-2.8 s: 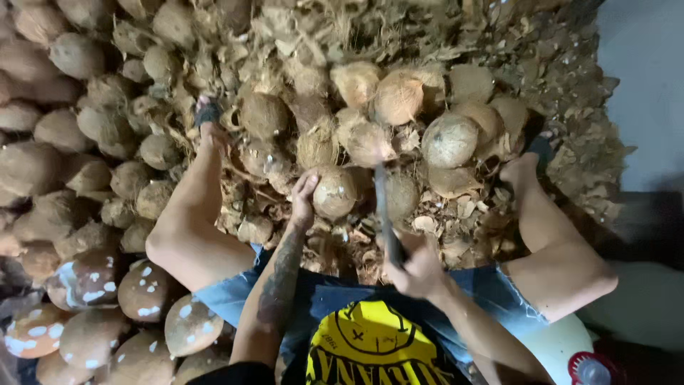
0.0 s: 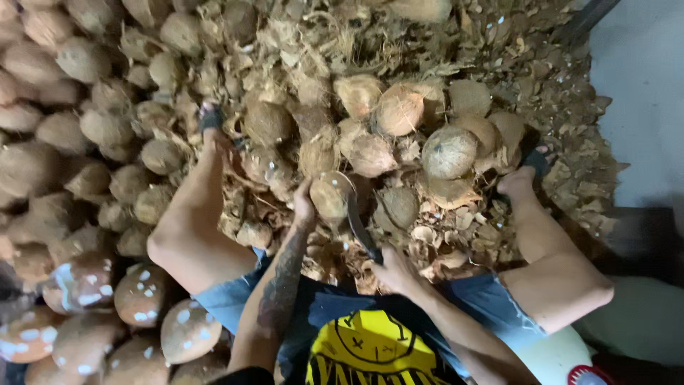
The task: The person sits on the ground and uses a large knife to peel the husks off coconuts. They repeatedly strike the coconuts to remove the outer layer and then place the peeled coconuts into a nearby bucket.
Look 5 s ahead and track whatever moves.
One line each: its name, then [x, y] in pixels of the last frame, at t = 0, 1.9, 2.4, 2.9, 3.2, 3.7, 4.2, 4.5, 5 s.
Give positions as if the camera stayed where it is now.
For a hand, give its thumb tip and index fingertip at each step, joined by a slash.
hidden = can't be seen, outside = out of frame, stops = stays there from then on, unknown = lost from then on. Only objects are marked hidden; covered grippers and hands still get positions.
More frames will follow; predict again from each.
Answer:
coconut: [332, 196] [328, 204] [322, 194] [333, 187] [331, 187] [327, 183] [346, 199] [336, 189] [329, 190]
large curved knife: [361, 228] [374, 216] [352, 221] [403, 286] [371, 217] [362, 216] [413, 203] [448, 302] [426, 241]
left hand: [311, 176]/[322, 176] [313, 177]/[325, 180] [311, 171]/[321, 179] [319, 161]/[332, 170] [318, 168]/[332, 175] [312, 171]/[327, 175] [341, 183]/[342, 181] [321, 173]/[336, 176] [313, 172]/[326, 174]
right hand: [365, 272]/[374, 267] [376, 256]/[390, 266] [365, 272]/[370, 271] [368, 269]/[365, 258] [370, 280]/[374, 293] [370, 272]/[381, 279] [394, 257]/[395, 267] [419, 276]/[395, 276] [377, 265]/[384, 268]

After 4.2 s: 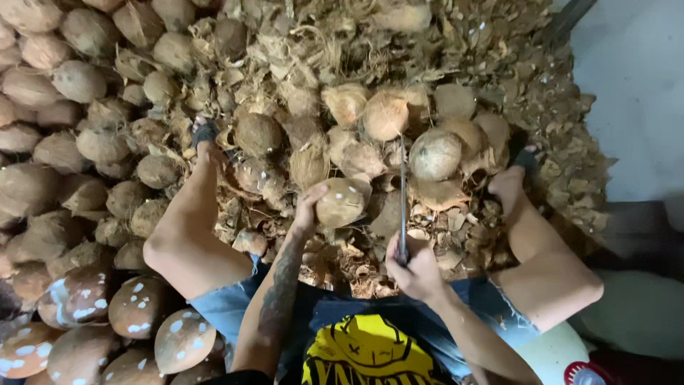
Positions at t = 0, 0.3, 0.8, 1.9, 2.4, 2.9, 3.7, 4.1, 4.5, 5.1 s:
coconut: [340, 202] [330, 193] [323, 194] [315, 202] [318, 198] [324, 196] [325, 193] [325, 195] [324, 193] [320, 201]
large curved knife: [403, 203] [441, 300] [419, 240] [372, 232] [352, 223] [444, 309] [361, 220] [418, 296] [380, 230] [378, 228]
left hand: [333, 186]/[335, 184] [313, 177]/[330, 180] [306, 176]/[320, 178] [301, 184]/[310, 182] [309, 182]/[314, 178] [307, 181]/[310, 185] stops
right hand: [386, 257]/[388, 267] [412, 275]/[389, 277] [371, 266]/[379, 268] [365, 270]/[373, 278] [363, 272]/[370, 262] [371, 273]/[375, 266] [362, 272]/[370, 272] [358, 275]/[378, 276] [377, 273]/[380, 277] [370, 274]/[375, 277]

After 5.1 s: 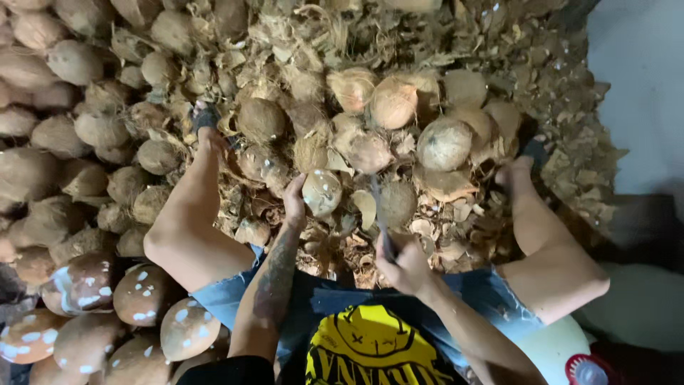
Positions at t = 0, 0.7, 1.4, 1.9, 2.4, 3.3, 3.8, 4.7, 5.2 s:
large curved knife: [382, 219] [384, 212] [429, 226] [367, 210] [377, 209] [450, 284] [442, 265] [366, 213] [356, 215]
left hand: [306, 169]/[311, 171] [309, 176]/[315, 173] [312, 167]/[320, 172] [310, 169]/[323, 174] [314, 173]/[325, 179] [320, 178]/[328, 183] [310, 176]/[322, 184] [313, 166]/[325, 171] [316, 163]/[328, 167]
right hand: [374, 266]/[379, 269] [373, 261]/[379, 267] [401, 260]/[407, 259] [376, 264]/[384, 267] [378, 251]/[386, 263] [383, 267]/[389, 271] [383, 263]/[387, 265] [371, 255]/[381, 256] [375, 253]/[380, 251]

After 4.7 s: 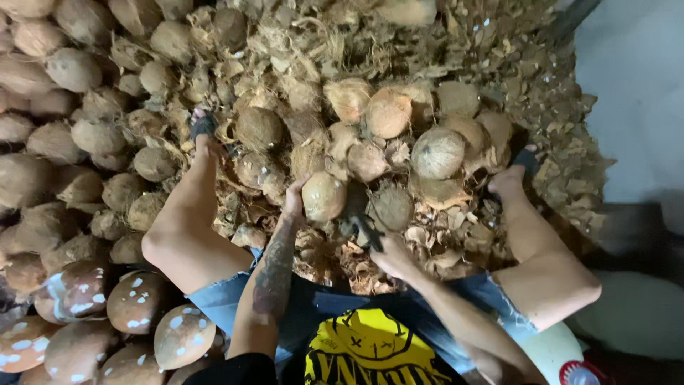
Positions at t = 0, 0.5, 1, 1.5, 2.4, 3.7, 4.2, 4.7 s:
coconut: [324, 197] [325, 197] [331, 199] [341, 190] [331, 192] [324, 189] [323, 197] [326, 202]
large curved knife: [363, 222] [354, 224] [445, 277] [382, 204] [385, 204] [372, 206] [356, 223] [352, 225]
left hand: [313, 176]/[324, 181] [316, 172]/[328, 177] [318, 179]/[320, 184] [328, 178]/[328, 178] [322, 174]/[323, 170] [320, 172]/[318, 170] [313, 183]/[319, 181] [322, 179]/[325, 180]
right hand: [368, 264]/[378, 266] [372, 262]/[377, 260] [378, 268]/[381, 273] [380, 264]/[386, 265] [369, 251]/[368, 252] [375, 263]/[381, 267] [365, 272]/[371, 274] [366, 272]/[370, 272]

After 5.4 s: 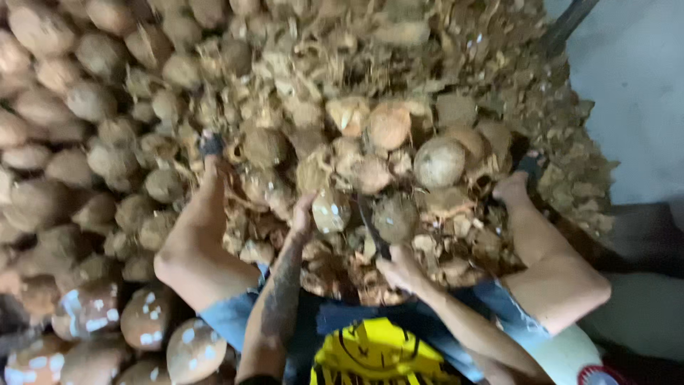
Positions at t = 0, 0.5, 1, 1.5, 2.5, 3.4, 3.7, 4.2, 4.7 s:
large curved knife: [370, 225] [362, 234] [480, 276] [370, 231] [404, 215] [459, 306] [355, 246] [390, 220] [358, 231]
right hand: [377, 275]/[386, 284] [369, 274]/[371, 277] [412, 296]/[417, 294] [368, 285]/[373, 311] [379, 279]/[384, 286] [395, 312]/[399, 315] [368, 289]/[376, 286] [378, 296]/[380, 296] [376, 281]/[386, 279]

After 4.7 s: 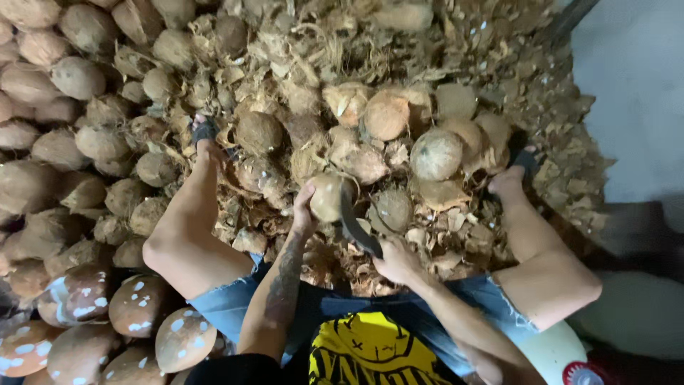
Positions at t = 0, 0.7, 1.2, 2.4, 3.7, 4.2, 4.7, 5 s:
coconut: [329, 198] [325, 203] [324, 205] [319, 216] [315, 198] [306, 197] [309, 196] [322, 190]
large curved knife: [354, 222] [359, 230] [397, 294] [351, 244] [341, 253] [373, 256] [337, 246] [359, 220]
left hand: [315, 189]/[318, 177] [309, 188]/[321, 186] [304, 187]/[321, 187] [300, 197]/[315, 195] [287, 185]/[310, 180] [276, 185]/[302, 178] [278, 181]/[302, 176] [287, 183]/[315, 179]
right hand: [370, 272]/[380, 271] [374, 277]/[388, 279] [363, 277]/[368, 256] [366, 280]/[377, 280] [360, 291]/[361, 262] [359, 276]/[370, 251] [354, 266]/[361, 258] [359, 272]/[368, 269]

